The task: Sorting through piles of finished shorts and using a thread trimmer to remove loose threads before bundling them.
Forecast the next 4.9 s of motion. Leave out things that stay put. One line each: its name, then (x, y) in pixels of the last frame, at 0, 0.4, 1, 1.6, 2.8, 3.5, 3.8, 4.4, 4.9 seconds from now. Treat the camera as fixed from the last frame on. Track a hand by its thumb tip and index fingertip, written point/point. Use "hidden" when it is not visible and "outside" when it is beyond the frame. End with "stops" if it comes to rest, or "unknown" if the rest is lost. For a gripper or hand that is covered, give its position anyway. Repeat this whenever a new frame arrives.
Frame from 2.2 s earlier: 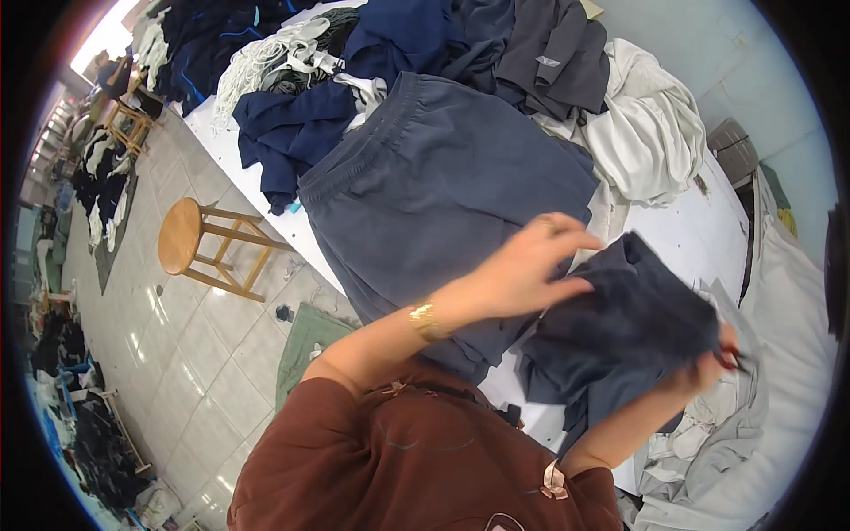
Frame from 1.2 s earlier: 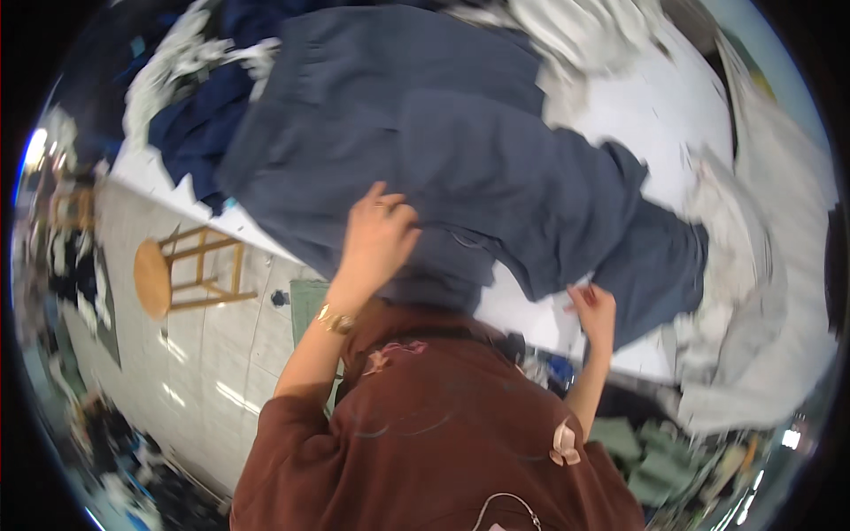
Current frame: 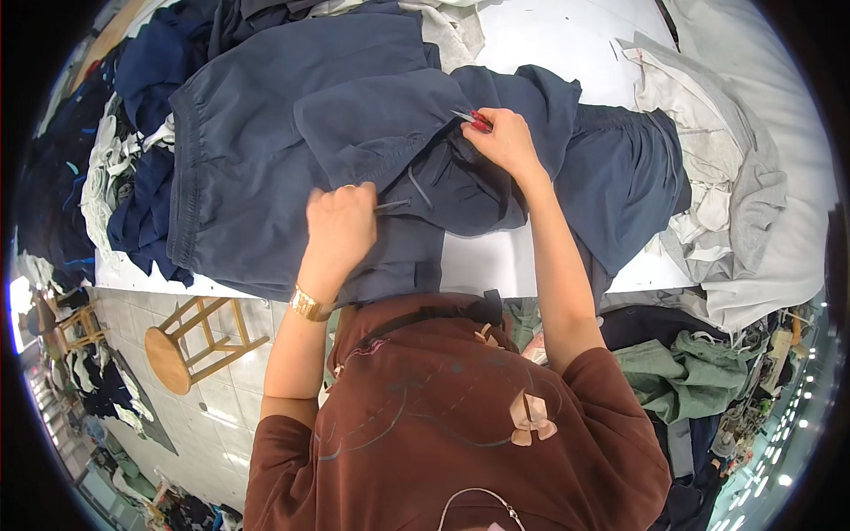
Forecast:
red-handled thread trimmer: (474, 121) (475, 127) (492, 146) (512, 178) (541, 193) (526, 190) (484, 197) stops
left hand: (369, 206)/(367, 201) (385, 167)/(386, 168) (462, 209)/(471, 202) (453, 162)/(459, 153) (478, 215)/(492, 228) (441, 200)/(448, 183) (435, 194)/(443, 180) (435, 200)/(444, 188) (432, 201)/(442, 187)
right hand: (465, 127)/(480, 128) (469, 133)/(479, 134) (478, 151)/(489, 150) (494, 175)/(509, 156) (508, 197)/(518, 205) (503, 188)/(516, 191) (468, 205)/(485, 210) (463, 214)/(475, 213) (466, 210)/(485, 204)

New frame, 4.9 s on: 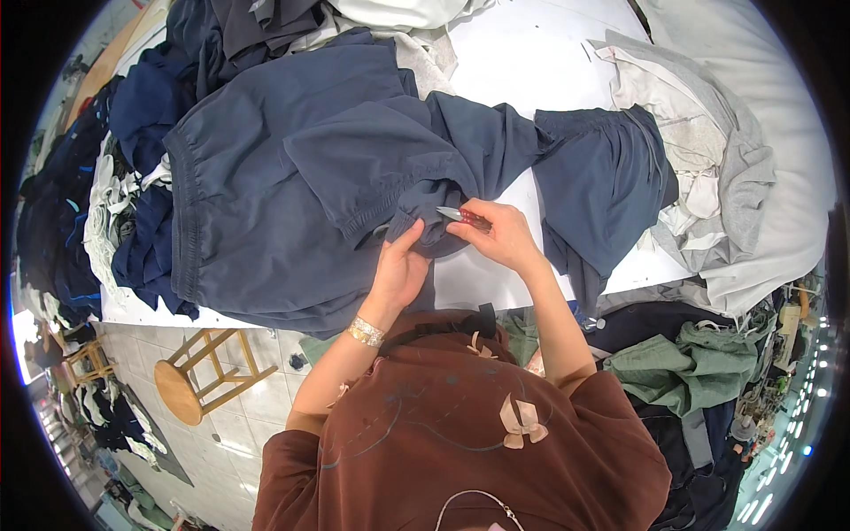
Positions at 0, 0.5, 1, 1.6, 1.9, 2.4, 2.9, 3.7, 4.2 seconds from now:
slate blue drawstring shorts: (406, 161) (406, 161) (406, 161) (406, 162) (406, 162) (405, 162) (412, 163) (413, 177) (417, 90)
red-handled thread trimmer: (462, 216) (457, 214) (456, 212) (457, 213) (464, 208) (457, 218) (496, 186) (489, 215) outside
right hand: (451, 229)/(469, 220) (448, 229)/(464, 217) (447, 227)/(461, 212) (448, 230)/(461, 213) (455, 224)/(466, 211) (450, 234)/(458, 222) (469, 202)/(491, 194) (461, 228)/(478, 208) (653, 2)/outside

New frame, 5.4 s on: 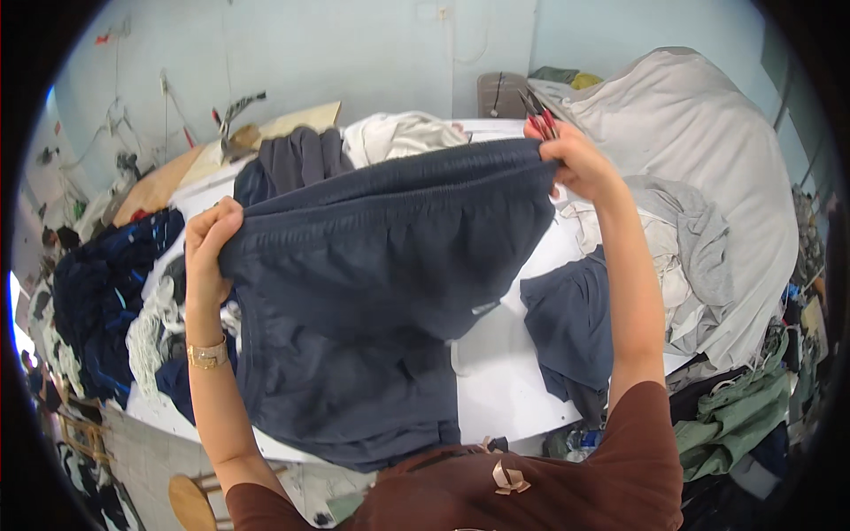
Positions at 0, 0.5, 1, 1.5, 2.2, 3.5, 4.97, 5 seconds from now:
slate blue drawstring shorts: (392, 252) (411, 357) (405, 360) (400, 361) stops
red-handled thread trimmer: (541, 119) (467, 264) (469, 297) (425, 330) (427, 321) (433, 300) (407, 318) (401, 320)
left hand: (242, 217)/(229, 241) (415, 359)/(411, 347) (396, 344)/(394, 343) (380, 340)/(388, 334) (389, 345)/(395, 336) (383, 339)/(385, 338) (386, 337)/(377, 336) (387, 338)/(377, 337)
right hand: (538, 157)/(542, 144) (463, 313)/(466, 286) (453, 318)/(471, 311) (417, 344)/(437, 333) (418, 339)/(437, 327) (416, 312)/(428, 308) (400, 328)/(397, 313) (398, 329)/(393, 314)

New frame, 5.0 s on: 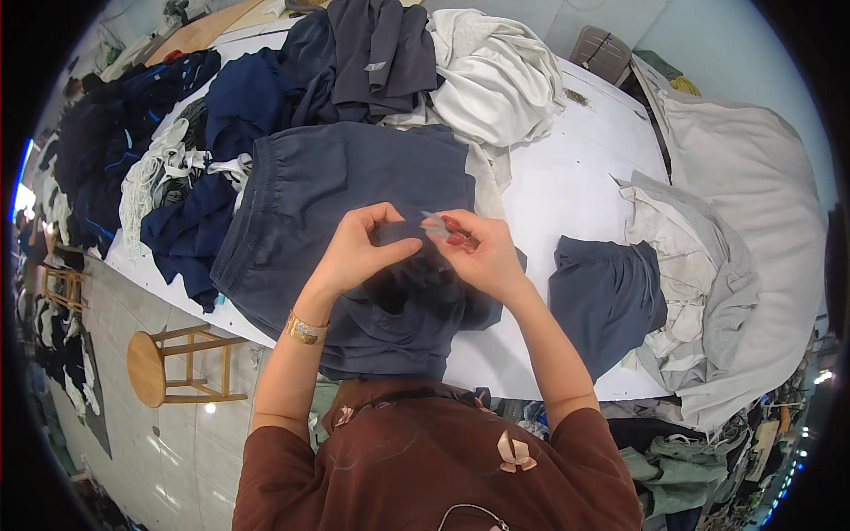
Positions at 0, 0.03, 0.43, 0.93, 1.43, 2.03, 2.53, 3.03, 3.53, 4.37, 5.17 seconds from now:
slate blue drawstring shorts: (420, 281) (420, 281) (416, 281) (416, 281) (416, 282) (415, 282) (422, 274) (413, 278) (410, 276) (424, 258) (569, 209)
red-handled thread trimmer: (446, 231) (439, 231) (460, 208) (446, 236) (448, 240) (446, 239) (485, 213) (479, 224) (500, 225) (541, 260) (792, 156)
left hand: (416, 245)/(405, 240) (416, 246)/(405, 241) (417, 249)/(413, 240) (418, 250)/(415, 239) (420, 253)/(414, 241) (422, 256)/(417, 243) (382, 205)/(399, 209) (350, 235)/(340, 231) (369, 280)/(370, 290) (329, 267)/(351, 256) (435, 293)/(469, 210)
right hand: (435, 240)/(437, 222) (432, 241)/(433, 221) (444, 226)/(450, 217) (437, 253)/(461, 237) (440, 255)/(466, 241) (441, 256)/(464, 242) (452, 226)/(479, 226) (452, 229)/(476, 232) (478, 238)/(483, 235) (535, 264)/(531, 258) (766, 133)/(767, 122)

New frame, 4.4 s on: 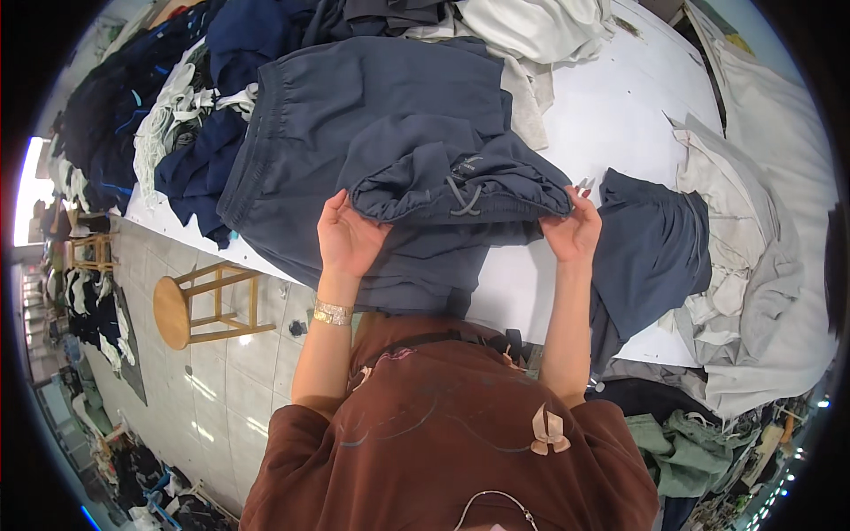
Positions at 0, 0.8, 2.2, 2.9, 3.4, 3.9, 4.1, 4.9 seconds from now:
slate blue drawstring shorts: (452, 179) (618, 130) (377, 156) stops
slate blue drawstring shorts: (647, 255) (647, 255) (635, 233) (602, 222) (603, 234) (574, 236) (571, 247) (771, 276)
red-handled thread trimmer: (583, 190) hidden (650, 257) (552, 251) (654, 262) (598, 253) (564, 254) hidden
left hand: (339, 190)/(363, 177) (428, 222)/(467, 93) (246, 183)/(203, 177) (344, 200)/(313, 171) (360, 189)/(340, 163) (402, 189)/(393, 166) (480, 187)/(479, 172) (623, 199)/(626, 164)

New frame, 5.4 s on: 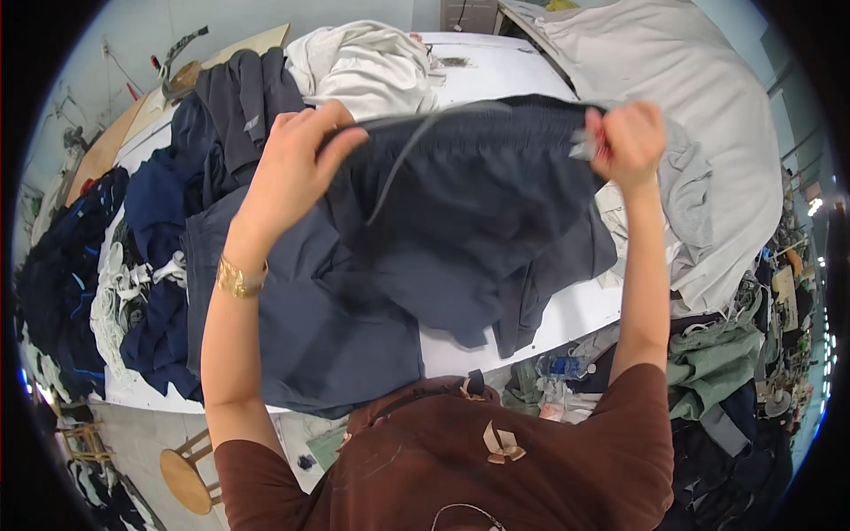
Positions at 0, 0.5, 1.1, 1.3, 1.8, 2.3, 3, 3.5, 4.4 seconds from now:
slate blue drawstring shorts: (471, 212) (418, 283) (415, 281) (418, 280) (421, 280) (421, 283) (425, 288) stops
red-handled thread trimmer: (588, 146) (463, 346) (495, 292) (535, 278) (423, 291) (460, 275) (483, 246) (437, 275) (431, 276)
left hand: (364, 146)/(347, 141) (376, 337)/(371, 315) (352, 311)/(355, 294) (351, 313)/(357, 294) (366, 316)/(371, 288) (407, 277)/(404, 262) (408, 252)/(413, 262) (400, 249)/(409, 265) (407, 254)/(411, 272)
right hand: (588, 115)/(607, 137) (456, 343)/(468, 343) (464, 300)/(471, 308) (513, 268)/(522, 280) (413, 309)/(433, 310) (451, 282)/(463, 282) (449, 257)/(469, 270) (429, 285)/(454, 288) (424, 291)/(453, 287)

